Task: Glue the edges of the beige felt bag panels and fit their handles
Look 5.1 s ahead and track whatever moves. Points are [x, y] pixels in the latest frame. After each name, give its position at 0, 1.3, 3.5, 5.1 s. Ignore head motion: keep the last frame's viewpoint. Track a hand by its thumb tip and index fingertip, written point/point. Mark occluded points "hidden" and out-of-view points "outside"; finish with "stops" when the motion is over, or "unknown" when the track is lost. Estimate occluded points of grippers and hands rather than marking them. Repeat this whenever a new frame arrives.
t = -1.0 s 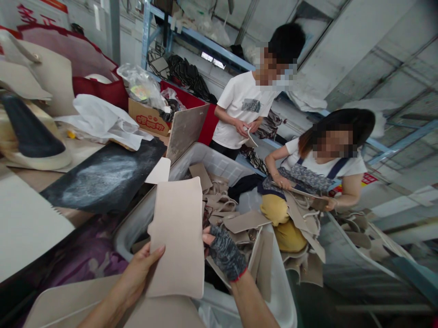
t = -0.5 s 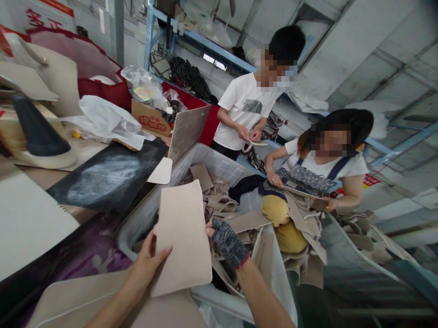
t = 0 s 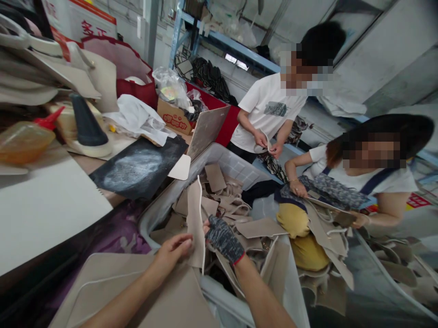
beige felt bag panel with handle: [196, 225] [184, 227] [177, 226] hidden
left hand: [193, 242]/[193, 239] [189, 248]/[187, 258] [187, 247]/[184, 257] [198, 259]/[202, 261]
right hand: [203, 226]/[203, 230] [187, 246]/[186, 250] [195, 244]/[193, 244] unknown

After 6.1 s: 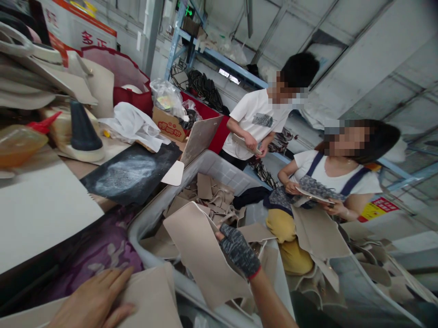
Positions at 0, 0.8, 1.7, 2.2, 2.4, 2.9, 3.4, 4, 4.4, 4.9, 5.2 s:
beige felt bag panel with handle: [202, 253] [194, 240] [193, 230] [194, 228] [194, 228] [196, 226] [195, 227] [200, 219] [198, 224] [199, 220] [198, 215]
left hand: [130, 298]/[132, 271] [185, 216]/[192, 217] [189, 211]/[195, 201] [192, 207]/[195, 211] [189, 208]/[193, 211] [196, 209]/[204, 208] [191, 202]/[193, 207] [187, 201]/[189, 204] [186, 201]/[189, 204] stops
right hand: [220, 231]/[214, 229] [214, 219]/[208, 218] [205, 217]/[200, 213] [212, 212]/[206, 211] [210, 212]/[205, 210] [212, 217]/[206, 210] [215, 210]/[216, 210] [227, 207]/[224, 206] [224, 207]/[220, 202] stops

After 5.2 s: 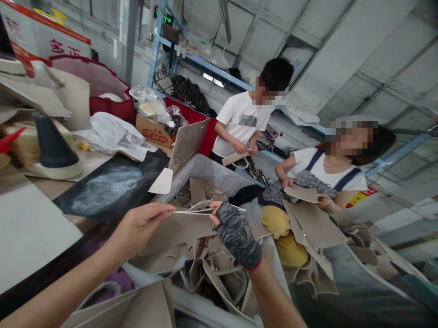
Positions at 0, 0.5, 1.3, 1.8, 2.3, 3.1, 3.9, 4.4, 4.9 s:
beige felt bag panel with handle: [186, 228] [186, 234] [191, 227] [194, 222] [198, 221] [196, 232] [193, 239] [198, 245] [200, 246]
left hand: [169, 212]/[175, 214] [170, 213]/[177, 216] [170, 215]/[176, 215] [181, 217]/[184, 218] [188, 216]/[193, 218] [183, 216]/[190, 215] [197, 209]/[201, 214] [208, 210]/[213, 216] [217, 210]/[222, 216]
right hand: [214, 214]/[209, 209] [214, 213]/[209, 208] [214, 210]/[207, 209] [214, 214]/[207, 209] [214, 215]/[205, 213] [233, 206]/[232, 211] [235, 212]/[236, 200] [243, 204]/[241, 208] [239, 206]/[236, 211]

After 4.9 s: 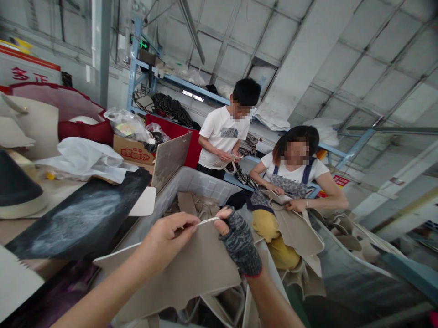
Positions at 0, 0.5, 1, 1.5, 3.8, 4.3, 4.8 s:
beige felt bag panel with handle: [178, 269] [170, 267] [179, 256] [177, 251] outside stops
beige felt bag panel with handle: hidden hidden hidden hidden [175, 241] [175, 235] [174, 227]
left hand: [195, 227]/[201, 232] [194, 224]/[199, 230] [184, 228]/[189, 232] [171, 229]/[174, 232] outside/[119, 314] outside/[112, 319] [156, 240]/[161, 238]
right hand: [217, 219]/[215, 225] [217, 218]/[214, 224] [218, 223]/[212, 229] [212, 230]/[209, 237] [194, 232]/[194, 232] unknown

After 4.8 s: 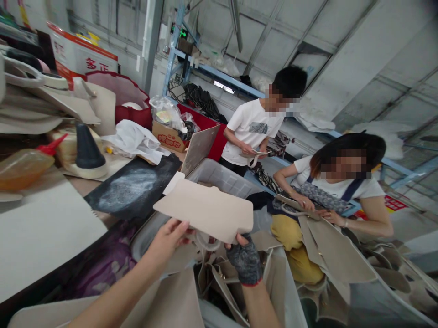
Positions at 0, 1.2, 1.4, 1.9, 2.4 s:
beige felt bag panel with handle: [205, 210] [202, 220] [198, 230] [189, 253] [188, 253]
left hand: [194, 217]/[194, 216] [173, 207]/[172, 211] [174, 209]/[175, 212] [182, 217]/[180, 206] [191, 215]/[188, 220]
right hand: [235, 236]/[231, 227] [250, 213]/[248, 216] [247, 217]/[244, 219] [223, 226]/[219, 228] [214, 227]/[208, 228]

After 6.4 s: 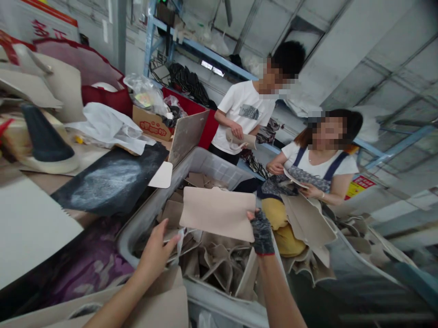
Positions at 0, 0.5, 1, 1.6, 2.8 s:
beige felt bag panel with handle: [218, 213] [189, 226] [201, 271] [213, 226] [203, 238]
left hand: [177, 233]/[168, 221] [186, 228]/[185, 221] [196, 239]/[202, 236] [190, 236]/[193, 232] [165, 215]/[165, 213]

